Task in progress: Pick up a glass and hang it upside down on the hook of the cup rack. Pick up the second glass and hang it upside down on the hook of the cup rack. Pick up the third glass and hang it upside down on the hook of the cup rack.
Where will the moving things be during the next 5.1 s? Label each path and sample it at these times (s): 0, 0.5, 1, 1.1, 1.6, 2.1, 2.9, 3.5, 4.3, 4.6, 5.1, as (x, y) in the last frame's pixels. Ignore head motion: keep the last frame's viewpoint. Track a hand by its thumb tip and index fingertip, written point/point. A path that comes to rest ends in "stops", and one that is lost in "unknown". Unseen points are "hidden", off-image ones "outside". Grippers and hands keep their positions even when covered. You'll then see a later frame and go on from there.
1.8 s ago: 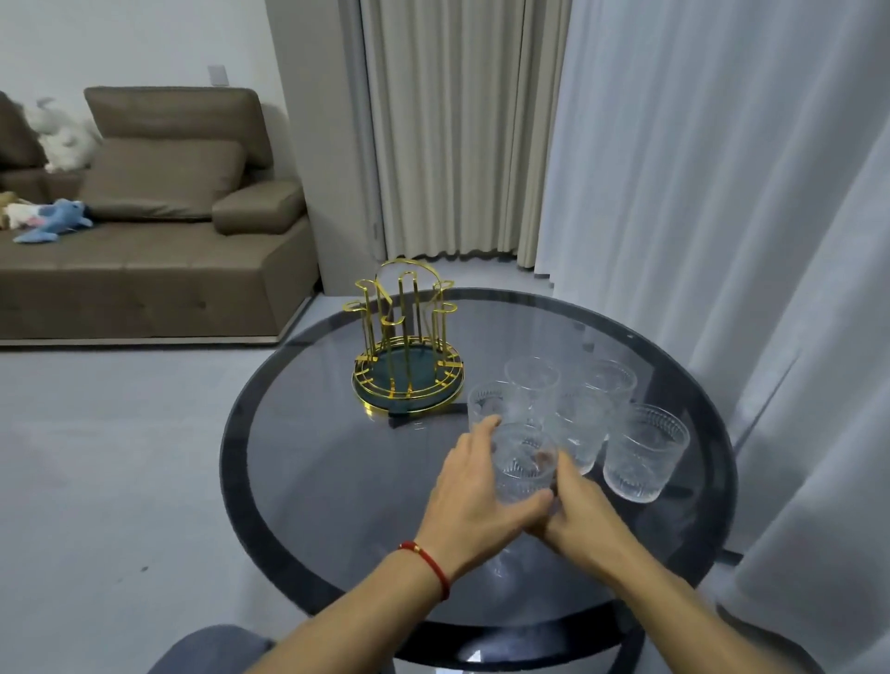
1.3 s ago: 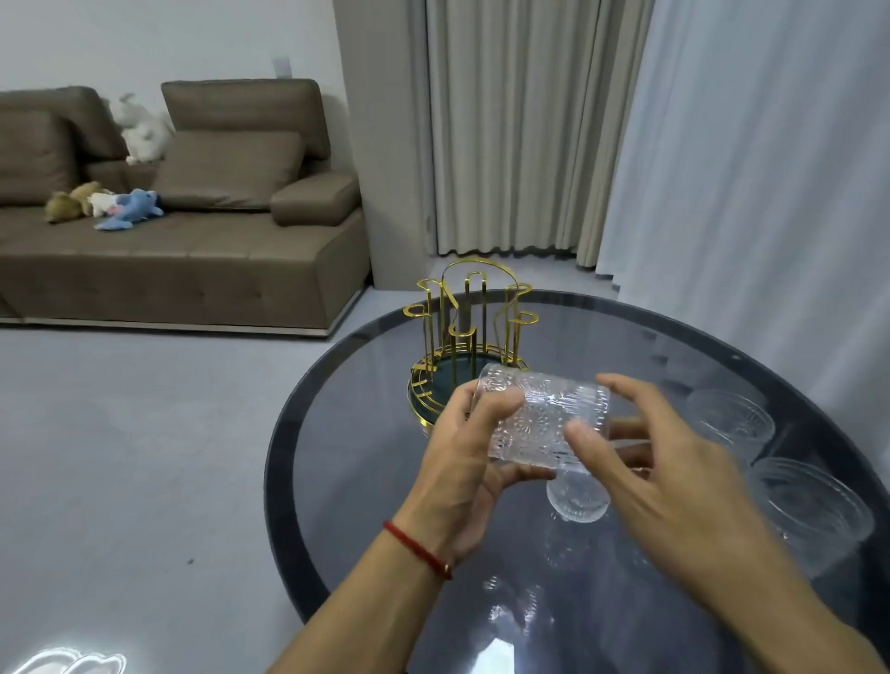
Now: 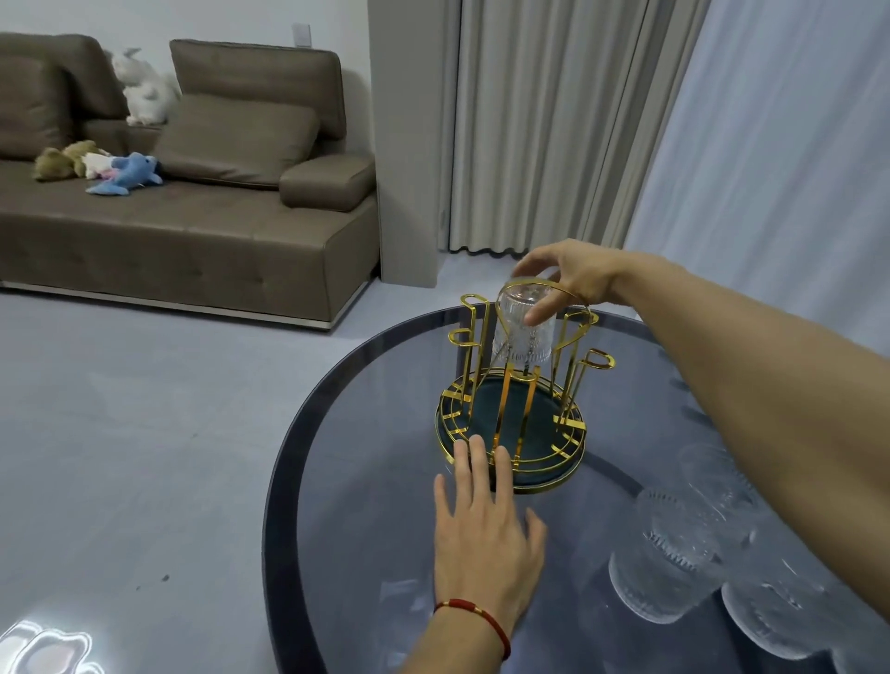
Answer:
clear ribbed drinking glass: (665, 556) (665, 556) (665, 556) (665, 556) (597, 525) (638, 476) (476, 265) (467, 333) stops
clear ribbed drinking glass: (865, 645) (865, 645) (865, 645) (865, 645) (865, 645) (865, 645) (865, 645) (865, 645) (865, 645) outside outside
left hand: (529, 502)/(499, 441) (528, 503)/(496, 441) (560, 534)/(534, 456) (582, 559)/(568, 476) (650, 567)/(606, 475) (535, 454)/(544, 456) (530, 515)/(506, 445) (522, 509)/(506, 448) (596, 554)/(587, 477) (667, 602)/(661, 532) outside/(805, 608)
right hand: (527, 321)/(513, 277) (554, 294)/(543, 267) (655, 611)/(622, 483) (665, 594)/(618, 480) (592, 601)/(581, 471) (687, 475)/(686, 433) (462, 239)/(489, 197) (463, 334)/(458, 278) (729, 593)/(726, 532) (802, 627)/outside outside

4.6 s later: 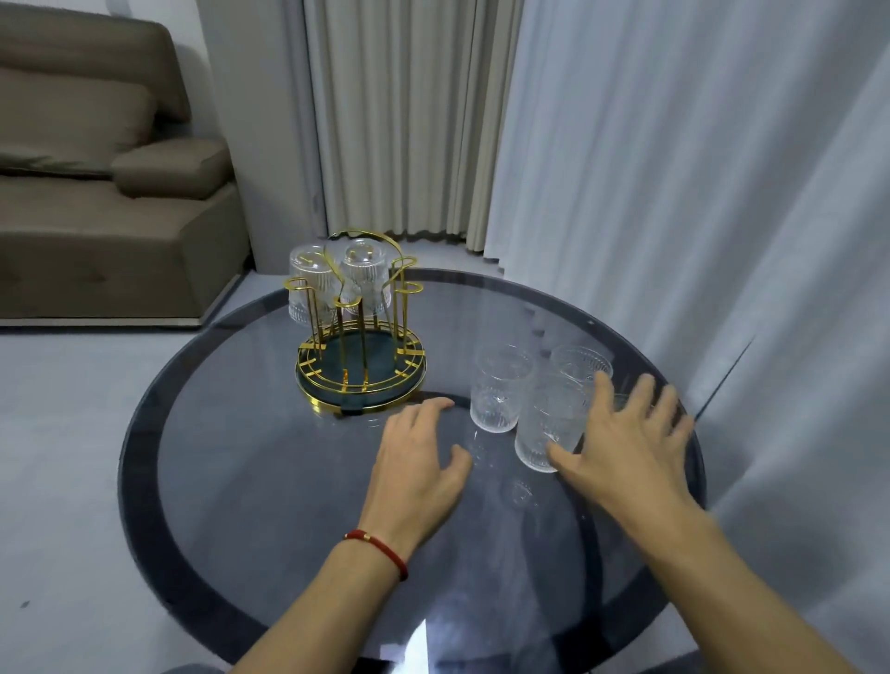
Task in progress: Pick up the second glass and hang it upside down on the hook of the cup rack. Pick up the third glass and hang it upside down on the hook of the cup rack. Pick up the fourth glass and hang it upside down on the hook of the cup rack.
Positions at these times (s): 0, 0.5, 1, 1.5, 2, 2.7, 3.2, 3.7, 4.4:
clear ribbed drinking glass: (620, 429) (625, 428) (445, 394) (473, 262) (424, 239) (405, 287) stops
clear ribbed drinking glass: (499, 389) (499, 389) (499, 389) (499, 389) (499, 389) (499, 389) (499, 389) (442, 382) (415, 383)
left hand: (458, 445)/(453, 400) (524, 474)/(523, 416) (478, 404)/(435, 360) (398, 421)/(382, 382) (399, 425)/(377, 375) (397, 427)/(379, 378) (418, 434)/(405, 375) (445, 410)/(427, 359) (360, 361)/(388, 373)
right hand: (545, 442)/(608, 376) (585, 439)/(624, 349) (479, 371)/(468, 360) (477, 249)/(525, 226) (417, 241)/(426, 194) (406, 294)/(400, 244) (473, 395)/(490, 339) (432, 417)/(429, 319) (431, 353)/(435, 345)

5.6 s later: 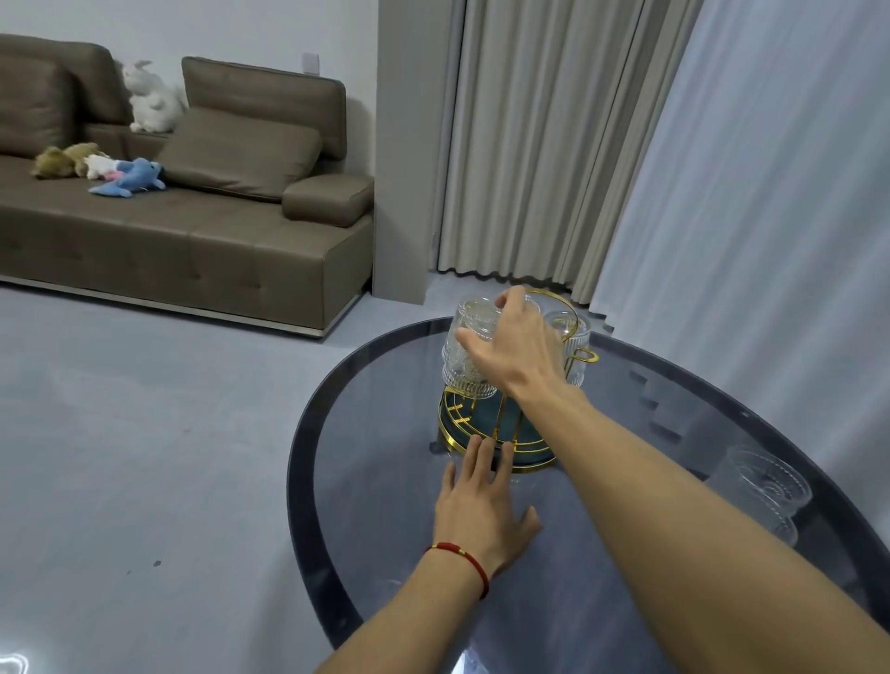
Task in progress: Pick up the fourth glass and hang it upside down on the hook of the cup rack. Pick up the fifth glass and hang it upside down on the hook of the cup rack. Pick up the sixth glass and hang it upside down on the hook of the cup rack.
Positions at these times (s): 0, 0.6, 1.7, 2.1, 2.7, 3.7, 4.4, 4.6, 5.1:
clear ribbed drinking glass: (473, 347) (470, 367) (486, 371) stops
clear ribbed drinking glass: (751, 520) (751, 520) (733, 545) (651, 523) (652, 466) (587, 372) (596, 393) stops
left hand: (532, 500)/(507, 434) (525, 508)/(511, 441) (660, 543)/(649, 500) (653, 497)/(609, 470) (537, 491)/(527, 449) (558, 513)/(542, 460) (563, 506)/(558, 465) (592, 508)/(593, 464) (618, 524)/(617, 476)
right hand: (460, 327)/(499, 307) (475, 337)/(515, 324) (694, 541)/(743, 515) (627, 561)/(644, 470) (664, 454)/(680, 438) (568, 347)/(609, 315) (617, 403)/(646, 368) (694, 473)/(716, 429) (713, 501)/(769, 483)

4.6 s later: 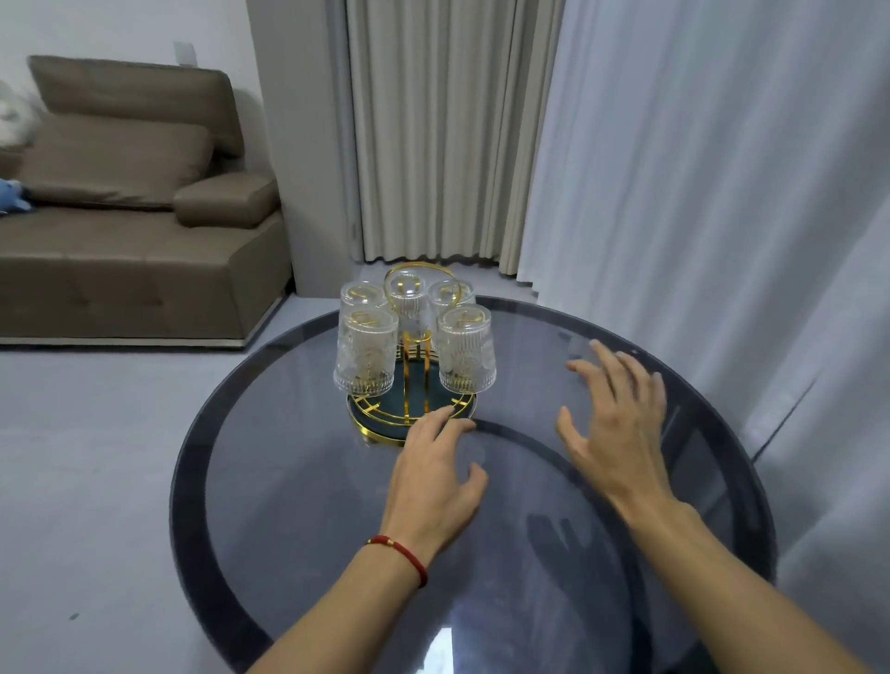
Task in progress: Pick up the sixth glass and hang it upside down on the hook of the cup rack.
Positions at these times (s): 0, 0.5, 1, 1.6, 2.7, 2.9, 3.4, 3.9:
clear ribbed drinking glass: (625, 418) (621, 424) (494, 440) (443, 337) (404, 368) (393, 370) stops
left hand: (475, 461)/(473, 420) (492, 470)/(489, 427) (486, 424)/(465, 409) (435, 474)/(427, 416) (440, 476)/(425, 416) (446, 472)/(431, 419) (439, 469)/(413, 422) (439, 464)/(411, 419)
right hand: (566, 411)/(579, 368) (589, 433)/(636, 408) (510, 440)/(507, 399) (455, 324)/(467, 268) (388, 335)/(401, 314) (463, 310)/(456, 296) (437, 345)/(460, 302) (453, 351)/(461, 317)

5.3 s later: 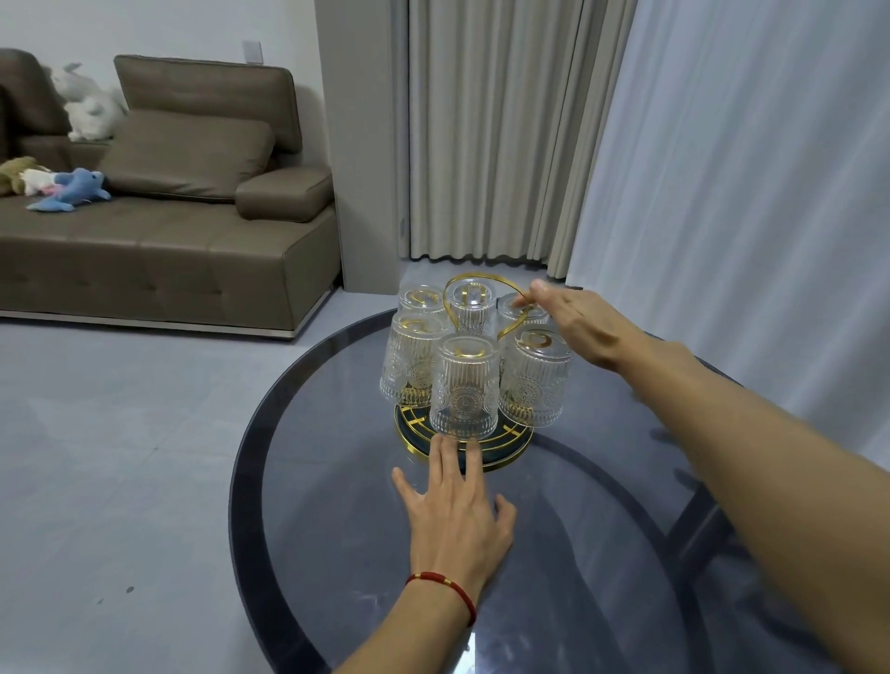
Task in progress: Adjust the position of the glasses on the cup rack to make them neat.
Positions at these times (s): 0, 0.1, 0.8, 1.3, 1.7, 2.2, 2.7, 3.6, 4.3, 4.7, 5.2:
left hand: (500, 488)/(471, 435) (497, 488)/(471, 437) (498, 489)/(471, 436) (499, 490)/(472, 436) (499, 495)/(473, 443) (500, 491)/(471, 440) (499, 492)/(472, 440) (499, 490)/(472, 438) (499, 487)/(472, 432) (499, 506)/(475, 453) (499, 507)/(474, 453)
right hand: (537, 279)/(512, 309) (542, 277)/(516, 304) (551, 271)/(524, 303) (477, 234)/(462, 295) (475, 228)/(471, 292) (480, 223)/(466, 291) (532, 324)/(512, 288) (529, 321)/(523, 290) (537, 264)/(528, 249) (432, 246)/(442, 303) (424, 236)/(431, 299)

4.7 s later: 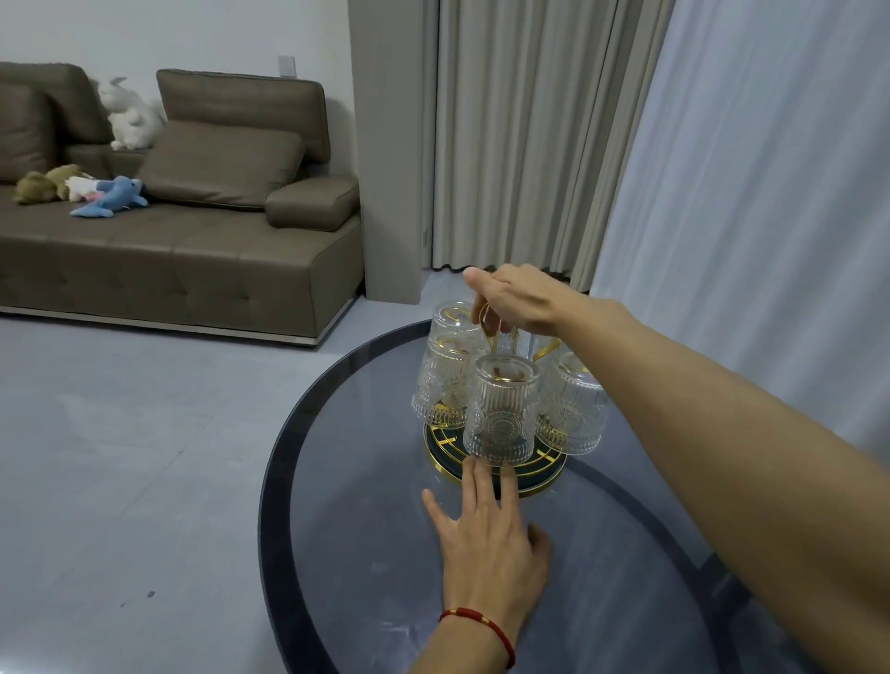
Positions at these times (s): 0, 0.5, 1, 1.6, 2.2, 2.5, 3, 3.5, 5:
right hand: (471, 265)/(478, 322) (463, 255)/(466, 317) (469, 251)/(466, 314) (562, 331)/(555, 314) (568, 324)/(563, 308) (571, 324)/(567, 310) (481, 340)/(481, 333) (435, 353)/(453, 341) (490, 426)/(498, 354)

